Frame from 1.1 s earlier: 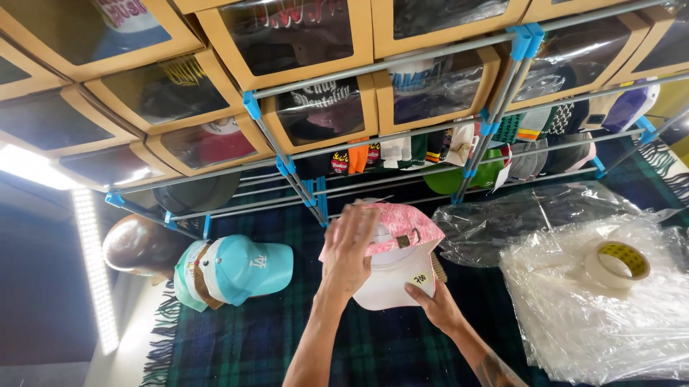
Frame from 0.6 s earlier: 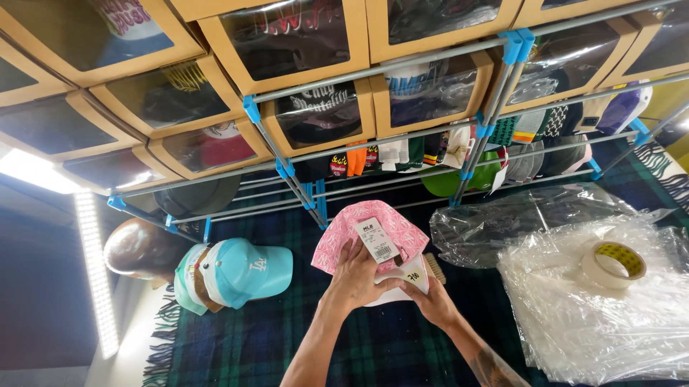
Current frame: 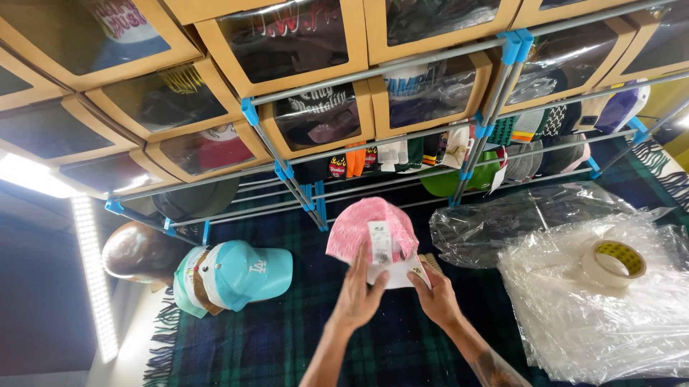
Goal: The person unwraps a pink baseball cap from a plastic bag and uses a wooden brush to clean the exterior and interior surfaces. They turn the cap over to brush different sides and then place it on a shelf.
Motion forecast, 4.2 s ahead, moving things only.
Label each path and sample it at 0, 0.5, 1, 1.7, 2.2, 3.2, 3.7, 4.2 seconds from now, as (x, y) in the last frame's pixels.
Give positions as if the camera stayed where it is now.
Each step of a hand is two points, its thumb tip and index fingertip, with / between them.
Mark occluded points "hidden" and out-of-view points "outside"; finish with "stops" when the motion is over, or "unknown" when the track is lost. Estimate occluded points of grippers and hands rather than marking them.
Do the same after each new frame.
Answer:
pink baseball cap: (374, 239) (365, 260) (373, 257) (381, 260) (353, 277) (242, 205) (274, 190) (301, 179)
left hand: (385, 270)/(364, 238) (335, 256)/(351, 244) (353, 271)/(369, 254) (342, 283)/(353, 263) (322, 300)/(324, 277) (211, 207)/(212, 206) (237, 176)/(232, 172) (255, 158)/(249, 155)
right hand: (410, 275)/(405, 264) (392, 321)/(405, 264) (411, 279)/(406, 268) (419, 274)/(416, 266) (396, 267)/(389, 255) (299, 166)/(304, 163) (309, 161)/(308, 169) (327, 159)/(336, 155)

